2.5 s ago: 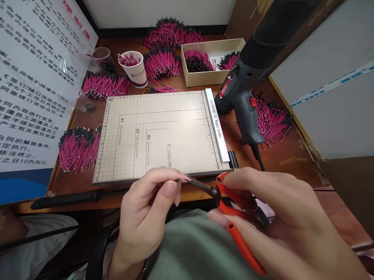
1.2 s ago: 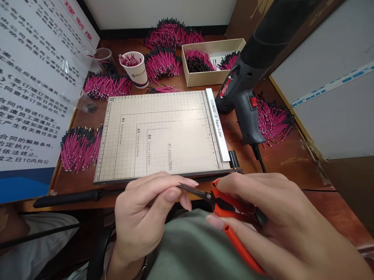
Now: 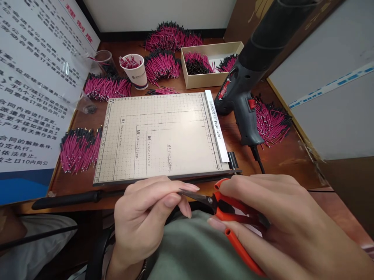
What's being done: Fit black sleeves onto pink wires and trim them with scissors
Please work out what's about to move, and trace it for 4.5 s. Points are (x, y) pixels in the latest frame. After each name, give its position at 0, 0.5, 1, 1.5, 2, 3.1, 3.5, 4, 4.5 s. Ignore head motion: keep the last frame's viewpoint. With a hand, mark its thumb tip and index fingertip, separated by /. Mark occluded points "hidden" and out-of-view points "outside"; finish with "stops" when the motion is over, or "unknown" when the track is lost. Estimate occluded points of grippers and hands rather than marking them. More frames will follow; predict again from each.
orange-handled scissors: (224, 207) (224, 208) (226, 207) (225, 208) (225, 197) (224, 197) (223, 196) (223, 200) (222, 204)
pink wire with black sleeve: (179, 192) (179, 192) (180, 193) (180, 193) (174, 184) (180, 179) (172, 191) (184, 184) (181, 188)
left hand: (179, 194)/(201, 187) (179, 190)/(201, 189) (179, 191)/(200, 188) (179, 192)/(202, 190) (168, 180)/(190, 191) (179, 178)/(187, 177) (176, 173)/(171, 187) (184, 184)/(191, 185) (182, 187)/(190, 183)
right hand: (230, 210)/(224, 214) (229, 208)/(222, 215) (226, 207)/(224, 211) (235, 208)/(221, 210) (218, 195)/(220, 205) (216, 199)/(222, 206) (217, 197)/(224, 205) (216, 202)/(220, 207) (222, 204)/(235, 218)

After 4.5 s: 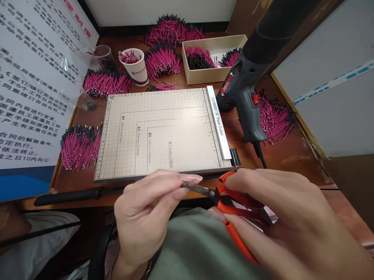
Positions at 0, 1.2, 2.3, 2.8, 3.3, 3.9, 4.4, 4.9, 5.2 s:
orange-handled scissors: (226, 201) (226, 200) (226, 201) (227, 197) (218, 175) (203, 156) stops
pink wire with black sleeve: (183, 184) (183, 186) (184, 188) (186, 182) (186, 161) (177, 147) stops
left hand: (184, 184)/(193, 179) (183, 183)/(200, 177) (183, 185)/(203, 182) (183, 179)/(204, 173) (184, 161)/(200, 159) (178, 146)/(184, 148) (179, 148)/(186, 148) (178, 150)/(187, 145) (179, 151)/(188, 144)
right hand: (225, 201)/(238, 215) (225, 200)/(229, 209) (230, 203)/(229, 210) (223, 196)/(234, 207) (209, 176)/(223, 184) (196, 160)/(205, 159) (195, 161)/(205, 159) (196, 160)/(207, 161) (196, 160)/(209, 161)

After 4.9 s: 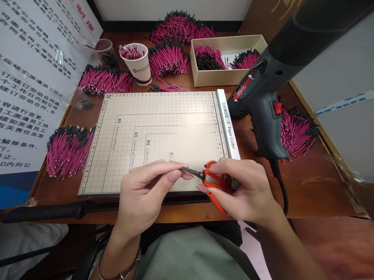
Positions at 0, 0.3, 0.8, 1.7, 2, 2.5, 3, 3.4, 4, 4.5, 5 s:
right hand: (202, 181)/(216, 185) (202, 181)/(218, 185) (202, 181)/(220, 187) (203, 183)/(225, 189) stops

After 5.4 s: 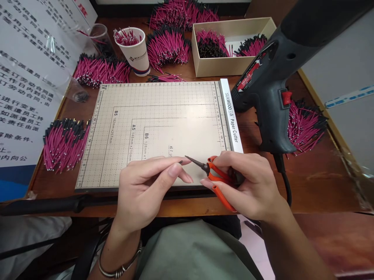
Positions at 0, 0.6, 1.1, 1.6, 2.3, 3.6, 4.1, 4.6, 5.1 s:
left hand: (181, 164)/(197, 166) (181, 162)/(193, 160) (179, 161)/(185, 165) (178, 162)/(187, 167) (179, 162)/(188, 164) (179, 163)/(191, 168) (179, 163)/(190, 173) stops

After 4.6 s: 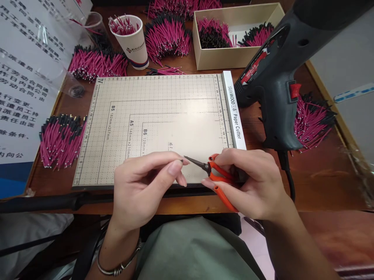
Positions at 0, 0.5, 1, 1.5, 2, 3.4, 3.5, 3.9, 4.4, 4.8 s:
pink wire with black sleeve: (182, 160) (182, 160) (182, 160) (169, 153) (171, 157) (169, 167) (169, 167) (171, 163) (181, 161) (182, 162)
left hand: (179, 161)/(191, 168) (179, 161)/(191, 170) (179, 160)/(189, 170) (174, 153)/(185, 150) (172, 157)/(184, 152) (172, 164)/(178, 174) (172, 163)/(178, 175) (172, 158)/(185, 173) (184, 162)/(193, 161) (183, 165)/(194, 159)

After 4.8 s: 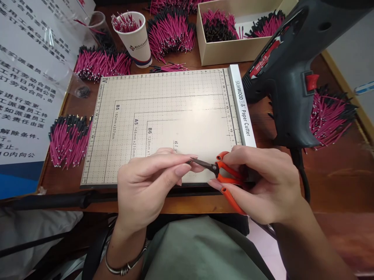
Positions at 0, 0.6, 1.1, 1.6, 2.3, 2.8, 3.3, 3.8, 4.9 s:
pink wire with black sleeve: (189, 161) (191, 166) (191, 170) (192, 173) (191, 172) (191, 171) stops
left hand: (190, 165)/(202, 158) (192, 168)/(204, 164) (193, 171)/(203, 165) (195, 177)/(207, 170) (196, 174)/(206, 168) (194, 172)/(203, 166) stops
right hand: (214, 174)/(234, 178) (214, 176)/(230, 180) (215, 178)/(236, 184) (219, 181)/(234, 185) (217, 179)/(235, 185) (215, 179)/(233, 184) (217, 179)/(235, 185) (216, 178)/(239, 185) (217, 177)/(235, 184)

